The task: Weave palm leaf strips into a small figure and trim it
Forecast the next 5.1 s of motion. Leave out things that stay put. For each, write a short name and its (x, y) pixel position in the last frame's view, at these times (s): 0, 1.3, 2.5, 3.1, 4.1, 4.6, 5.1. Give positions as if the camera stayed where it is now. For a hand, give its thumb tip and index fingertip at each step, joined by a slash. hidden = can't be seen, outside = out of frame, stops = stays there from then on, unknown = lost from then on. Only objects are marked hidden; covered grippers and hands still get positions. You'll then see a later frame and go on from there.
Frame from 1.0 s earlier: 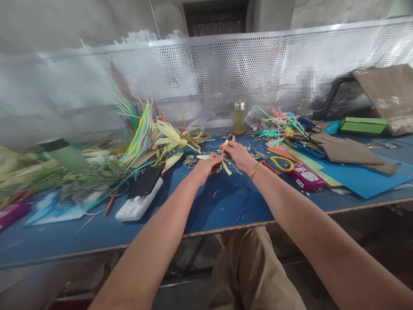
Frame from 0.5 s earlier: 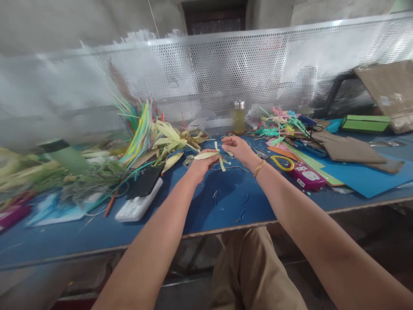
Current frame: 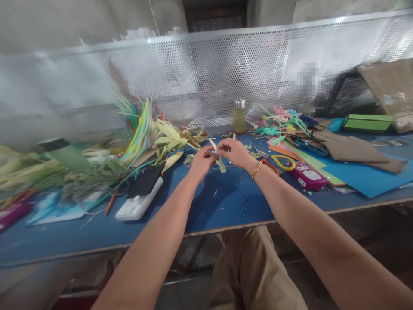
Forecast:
left hand: (220, 157)/(218, 153) (219, 154)/(215, 151) (217, 150)/(213, 149) (217, 151)/(216, 150) (221, 152)/(218, 157) (217, 150)/(218, 150) (221, 156)/(217, 157)
right hand: (216, 153)/(217, 153) (219, 152)/(222, 157) (219, 150)/(219, 150) (220, 145)/(219, 148) (215, 147)/(220, 150) (220, 149)/(222, 154) (221, 149)/(224, 155)

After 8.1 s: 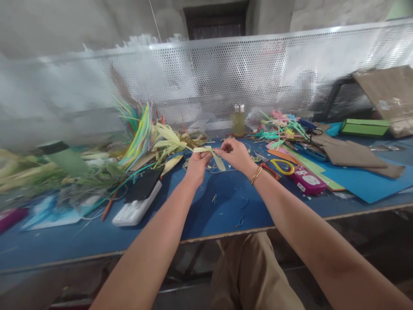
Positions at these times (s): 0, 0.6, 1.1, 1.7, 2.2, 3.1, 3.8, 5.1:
left hand: (215, 155)/(211, 153) (210, 153)/(206, 151) (205, 151)/(203, 150) (212, 151)/(208, 151) (215, 152)/(210, 155) (214, 151)/(212, 151) (214, 152)/(212, 149) (212, 152)/(209, 148)
right hand: (217, 152)/(222, 152) (218, 153)/(217, 151) (218, 152)/(216, 155) (216, 152)/(216, 154) (217, 152)/(216, 154) (218, 153)/(217, 155) (216, 152)/(213, 155) (214, 153)/(216, 152)

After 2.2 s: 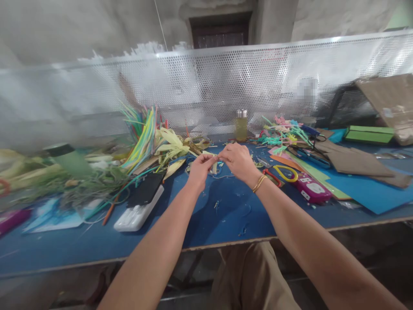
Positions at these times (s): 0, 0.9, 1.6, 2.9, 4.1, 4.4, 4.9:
right hand: (220, 158)/(219, 160) (221, 158)/(220, 160) (219, 158)/(216, 161) (217, 159)/(219, 158) (220, 155)/(221, 153) (228, 154)/(219, 150) (221, 157)/(221, 148)

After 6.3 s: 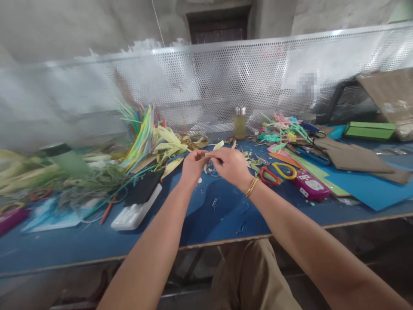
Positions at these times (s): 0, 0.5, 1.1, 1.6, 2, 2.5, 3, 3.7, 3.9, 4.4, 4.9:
pale green woven palm leaf figure: (211, 153) (213, 154) (213, 157) (213, 162) (213, 166) (215, 167) (216, 165) (213, 164) (213, 165) (215, 164) (217, 163)
left hand: (213, 156)/(208, 155) (214, 158)/(210, 157) (214, 156)/(211, 157) (215, 160)/(212, 162) unknown
right hand: (214, 159)/(207, 159) (211, 156)/(211, 156) (214, 157)/(214, 159) (214, 162)/(213, 164) (216, 166)/(214, 168) (215, 167)/(215, 167) (215, 164)/(218, 163) (216, 161)/(217, 162) (216, 161)/(216, 162) (216, 162)/(216, 163) (217, 163)/(215, 158)

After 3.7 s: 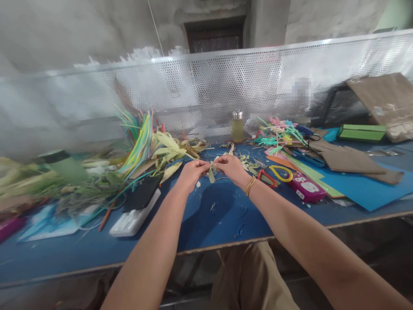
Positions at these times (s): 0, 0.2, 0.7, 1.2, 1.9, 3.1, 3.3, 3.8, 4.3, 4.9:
left hand: (213, 165)/(211, 167) (213, 169)/(210, 167) (214, 166)/(211, 166) (214, 170)/(212, 167) (208, 161)/(203, 162) (209, 162)/(206, 163) stops

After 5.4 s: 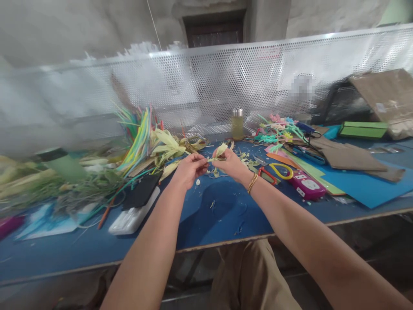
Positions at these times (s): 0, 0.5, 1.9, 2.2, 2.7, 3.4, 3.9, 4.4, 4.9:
pale green woven palm leaf figure: (214, 158) (210, 158) (212, 166) (214, 162) (213, 164) (216, 166) (211, 160) stops
left hand: (210, 161)/(204, 160) (211, 158)/(206, 156) (216, 163)/(211, 163) (217, 164)/(214, 160) (217, 162)/(215, 162) (219, 167)/(217, 167) (215, 160)/(208, 159) (216, 161)/(211, 154) (217, 162)/(213, 154)
right hand: (213, 163)/(213, 158) (211, 163)/(215, 154) (215, 151)/(218, 156) (219, 149)/(221, 151) (213, 157)/(214, 158) (214, 155)/(216, 158) (215, 158)/(221, 162) (220, 153)/(222, 159) (222, 151)/(224, 157)

